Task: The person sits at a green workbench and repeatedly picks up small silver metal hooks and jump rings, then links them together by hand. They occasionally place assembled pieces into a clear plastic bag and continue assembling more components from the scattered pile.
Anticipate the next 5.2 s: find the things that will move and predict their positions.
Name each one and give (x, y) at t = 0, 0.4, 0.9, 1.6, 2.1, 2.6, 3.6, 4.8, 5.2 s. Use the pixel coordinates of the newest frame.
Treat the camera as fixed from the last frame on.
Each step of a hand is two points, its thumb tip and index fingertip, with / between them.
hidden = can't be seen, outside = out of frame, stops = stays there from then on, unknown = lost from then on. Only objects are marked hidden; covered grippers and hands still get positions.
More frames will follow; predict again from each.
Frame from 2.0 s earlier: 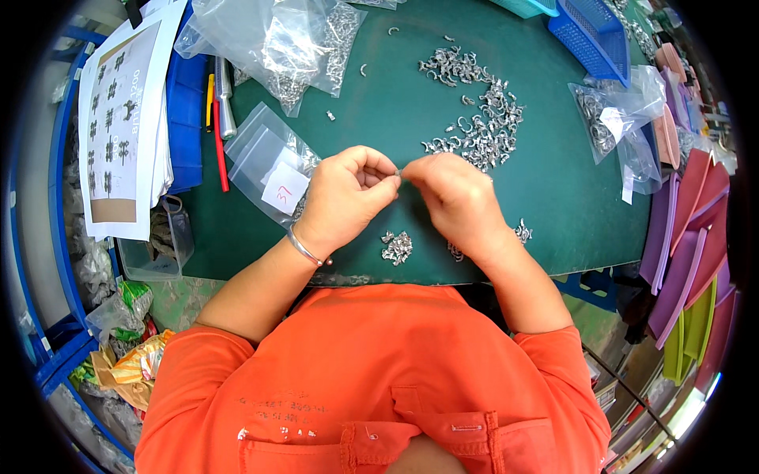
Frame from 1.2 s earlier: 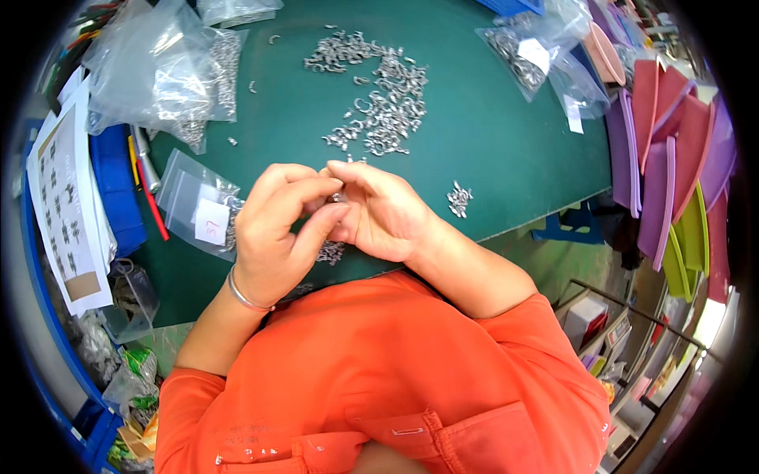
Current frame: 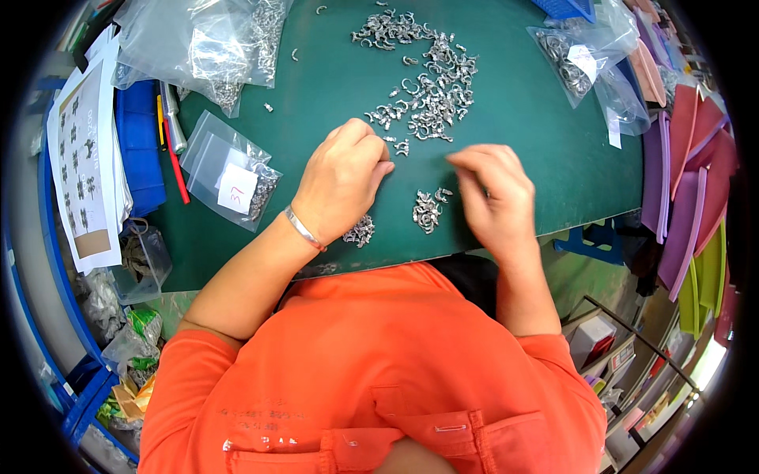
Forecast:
small silver metal hook: hidden hidden hidden (408, 146) (407, 148) (419, 169) hidden hidden hidden
left hand: (385, 163)/(384, 152) (366, 162)/(367, 154) (365, 160)/(367, 150) (397, 150)/(396, 143) (396, 152)/(399, 144) (411, 173)/(411, 147) (356, 140)/(357, 132) (405, 200)/(412, 196) (391, 136)/(398, 126)
right hand: (464, 168)/(458, 160) (397, 145)/(402, 144) (400, 159)/(395, 146) (500, 184)/(505, 181) (494, 178)/(494, 169) (460, 177)/(458, 163) (428, 142)/(427, 135) (420, 134)/(419, 125) (449, 141)/(453, 135)

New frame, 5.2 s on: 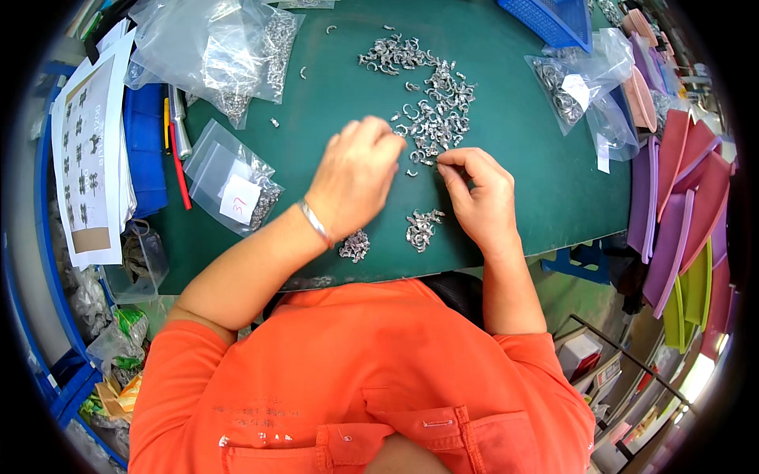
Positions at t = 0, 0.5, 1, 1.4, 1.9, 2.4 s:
small silver metal hook: (435, 161) (440, 162) (437, 148) (413, 156) (408, 158) (424, 160)
small silver metal hook: hidden hidden (406, 134) (400, 144) (400, 158) (413, 161)
left hand: (389, 158)/(397, 150) (377, 160)/(382, 152) (393, 139)/(397, 127) (397, 148)/(396, 129) (397, 161)/(398, 135) (400, 165)/(407, 150)
right hand: (443, 165)/(447, 160) (447, 155)/(448, 147) (448, 150)/(442, 143) (418, 156)/(419, 141) (411, 159)/(412, 153) (432, 154)/(417, 151)

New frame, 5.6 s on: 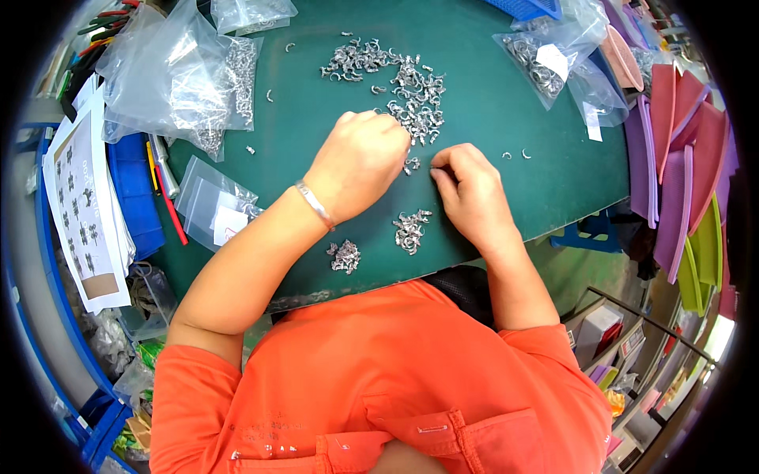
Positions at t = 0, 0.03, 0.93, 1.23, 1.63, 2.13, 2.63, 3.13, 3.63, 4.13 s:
small silver metal hook: hidden hidden (386, 173) (330, 179) (336, 188) (330, 190) (319, 180) hidden hidden hidden
left hand: (396, 152)/(400, 150) (396, 150)/(401, 146) (370, 175)/(380, 163) (322, 183)/(328, 170) (326, 188)/(331, 176) (321, 190)/(326, 179) (304, 180)/(307, 165) (294, 172)/(297, 160) (303, 186)/(304, 176) (421, 167)/(426, 161)
right hand: (436, 171)/(439, 164) (439, 171)/(441, 164) (422, 161)/(418, 156) (421, 156)/(415, 150) (382, 206)/(372, 199) (371, 204)/(361, 198) (339, 116)/(333, 113) (320, 109)/(317, 103) (441, 96)/(435, 92) (448, 161)/(449, 154)

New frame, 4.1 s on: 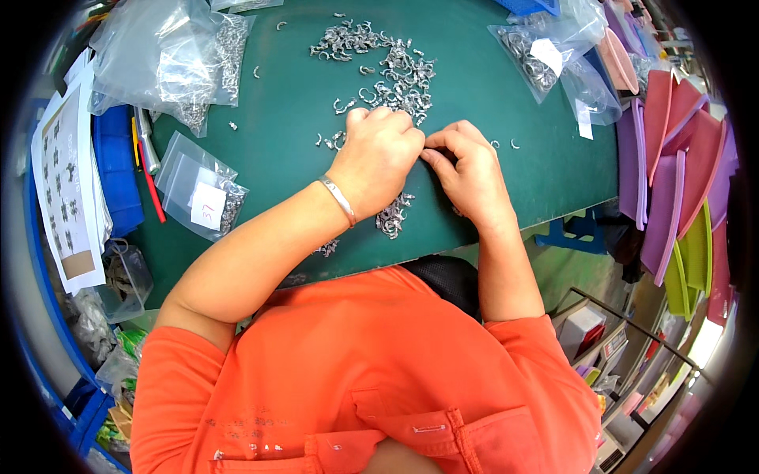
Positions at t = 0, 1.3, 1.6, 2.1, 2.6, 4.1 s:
left hand: (406, 152)/(413, 145) (351, 180)/(355, 171) (373, 165)/(372, 158) (390, 191)/(396, 171) (335, 159)/(346, 138) (390, 160)/(397, 154)
right hand: (435, 147)/(436, 140) (403, 149)/(404, 141) (487, 170)/(492, 166) (409, 196)/(411, 185) (424, 176)/(420, 163) (443, 164)/(441, 157)

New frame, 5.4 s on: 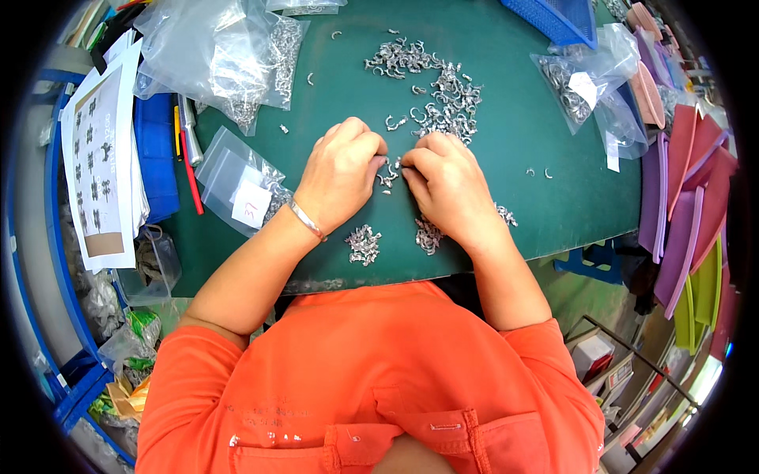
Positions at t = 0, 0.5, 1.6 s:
small silver metal hook: hidden (391, 133) (447, 179)
left hand: (375, 156)/(378, 147) (355, 145)/(359, 137) (400, 167)/(400, 161)
right hand: (412, 167)/(410, 161) (401, 135)/(397, 127) (449, 179)/(457, 157)

